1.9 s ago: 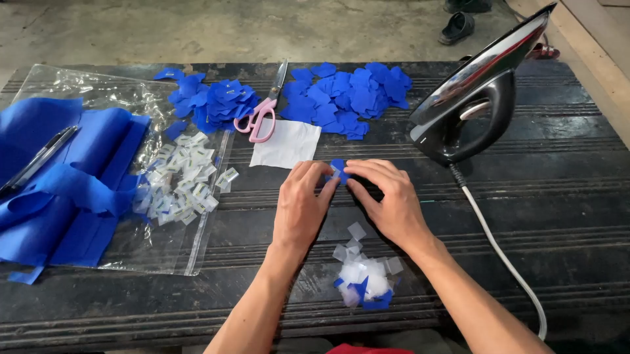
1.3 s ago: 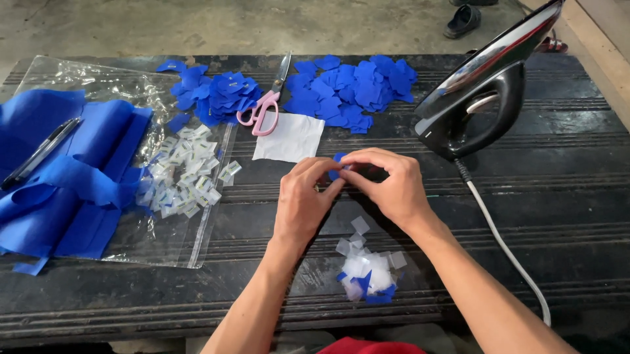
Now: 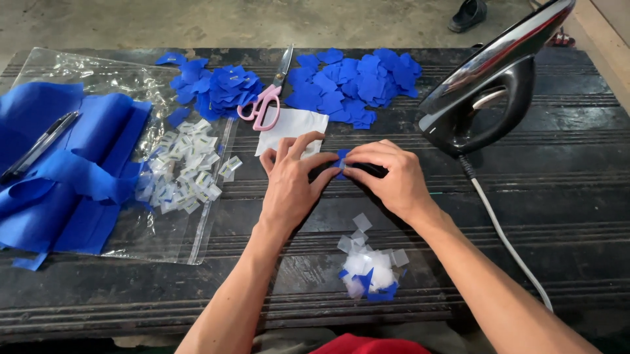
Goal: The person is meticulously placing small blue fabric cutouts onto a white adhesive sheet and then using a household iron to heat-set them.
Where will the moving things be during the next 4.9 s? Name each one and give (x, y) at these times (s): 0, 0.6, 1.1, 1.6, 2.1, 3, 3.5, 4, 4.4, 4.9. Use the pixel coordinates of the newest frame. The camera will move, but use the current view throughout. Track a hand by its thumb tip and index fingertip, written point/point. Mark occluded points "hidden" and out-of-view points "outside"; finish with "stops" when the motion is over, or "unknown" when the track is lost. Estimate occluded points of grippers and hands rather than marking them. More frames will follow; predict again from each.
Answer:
right hand: (344, 168)/(344, 160) (346, 166)/(344, 152) stops

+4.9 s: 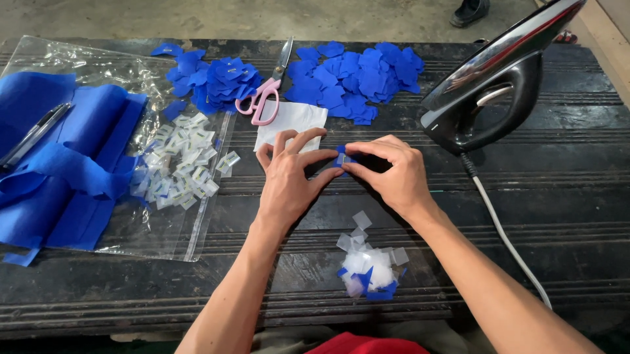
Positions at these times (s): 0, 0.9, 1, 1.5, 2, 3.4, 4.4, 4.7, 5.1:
white square sheet: (290, 127) (290, 127) (290, 127) (290, 127) (290, 127) (290, 127) (290, 127) (299, 122) (328, 140)
left hand: (341, 172)/(337, 156) (340, 171)/(338, 157) (340, 171)/(338, 155) (341, 172)/(339, 159) (340, 173)/(339, 159) (339, 171)/(337, 159) (305, 162)/(314, 133) (303, 144)/(307, 137) (343, 169)/(346, 157)
right hand: (345, 162)/(344, 146) (345, 163)/(345, 145) (346, 162)/(346, 145) (346, 162)/(346, 143) (347, 163)/(347, 145) (348, 163)/(350, 143) (351, 163)/(354, 144) (364, 137)/(359, 131) (360, 133)/(345, 134)

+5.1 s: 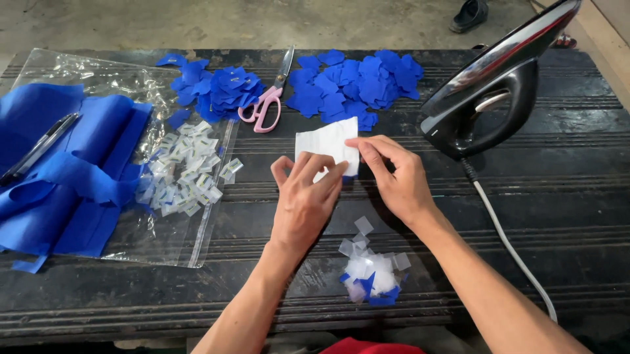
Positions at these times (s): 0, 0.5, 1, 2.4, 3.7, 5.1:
white square sheet: (328, 148) (345, 158) (346, 164) stops
black and chrome clothes iron: (490, 88) (490, 88) (490, 88) (491, 87) (425, 168) (416, 170)
left hand: (343, 176)/(346, 164) (331, 165)/(319, 151) (343, 172)/(321, 155) (342, 179)/(330, 157) (345, 184)/(328, 158) (346, 184)/(328, 156)
right hand: (360, 141)/(345, 141) (375, 150)/(364, 151) (368, 163)/(371, 155) (503, 118)/(520, 122) (412, 156)/(439, 140) (405, 164)/(425, 146)

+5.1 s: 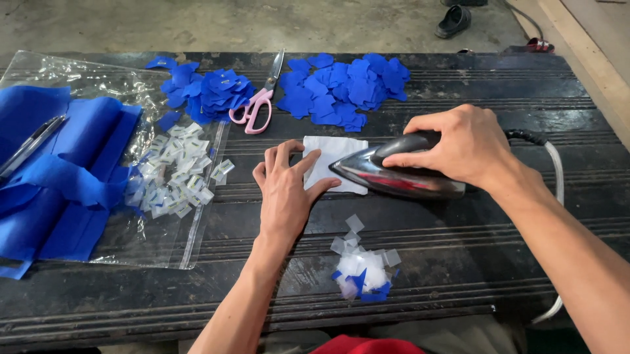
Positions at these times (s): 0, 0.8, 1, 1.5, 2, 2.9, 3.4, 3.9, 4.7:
white square sheet: (333, 164) (333, 164) (333, 164) (333, 164) (333, 164) (333, 164) (334, 160) (329, 145) (283, 130)
black and chrome clothes iron: (404, 167) (402, 166) (406, 168) (410, 159) (438, 74) (448, 88) stops
left hand: (336, 183)/(318, 155) (338, 182)/(317, 156) (338, 183)/(317, 156) (338, 183)/(317, 155) (338, 183)/(321, 156) (336, 179)/(311, 149) (335, 201)/(336, 162) (321, 164)/(329, 163) (301, 157)/(289, 148)
right hand: (393, 162)/(411, 143) (394, 156)/(410, 141) (397, 160)/(413, 143) (402, 147)/(420, 131) (472, 63)/(477, 77) (488, 100)/(515, 109) (377, 159)/(377, 154) (371, 162)/(369, 159) (349, 176)/(342, 169)

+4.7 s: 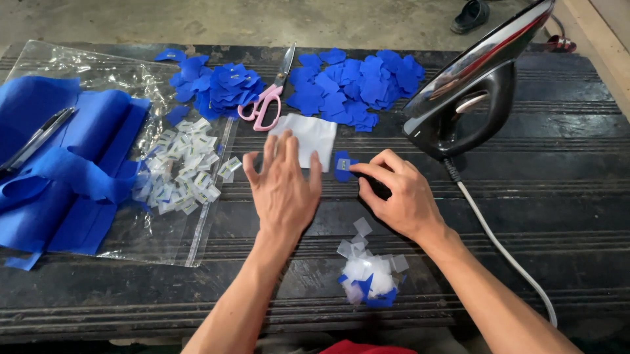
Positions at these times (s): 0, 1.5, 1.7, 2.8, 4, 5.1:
left hand: (311, 158)/(300, 147) (311, 148)/(290, 130) (312, 151)/(299, 149) (338, 174)/(342, 155) (337, 177)/(340, 157) (339, 181)/(341, 161)
right hand: (360, 179)/(353, 171) (361, 179)/(354, 170) (360, 179)/(355, 170) (346, 176)/(347, 165) (348, 171)/(348, 165) (349, 173)/(350, 163)

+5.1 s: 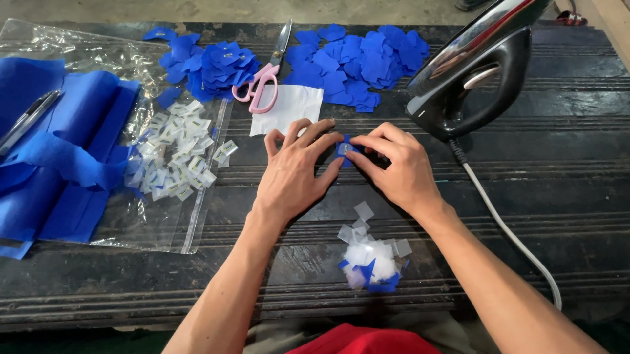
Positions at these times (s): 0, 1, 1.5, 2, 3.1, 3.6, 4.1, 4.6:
small blue fabric cutout: (346, 150) (347, 150) (346, 150) (347, 152) (346, 144) (336, 145) (338, 148) (285, 94)
small clear transfer label: (345, 149) (346, 149) (345, 149) (359, 165) hidden hidden hidden hidden
left hand: (338, 161)/(340, 140) (339, 162)/(341, 141) (338, 163)/(341, 141) (338, 162)/(340, 141) (340, 155)/(343, 131) (336, 154)/(323, 104) (331, 149)/(314, 103) (276, 96)/(275, 91)
right hand: (349, 152)/(350, 142) (350, 153)/(350, 142) (351, 153)/(350, 143) (358, 163)/(366, 162) (349, 139)/(346, 119) (341, 145)/(342, 128) (338, 147)/(341, 125) (357, 136)/(346, 127)

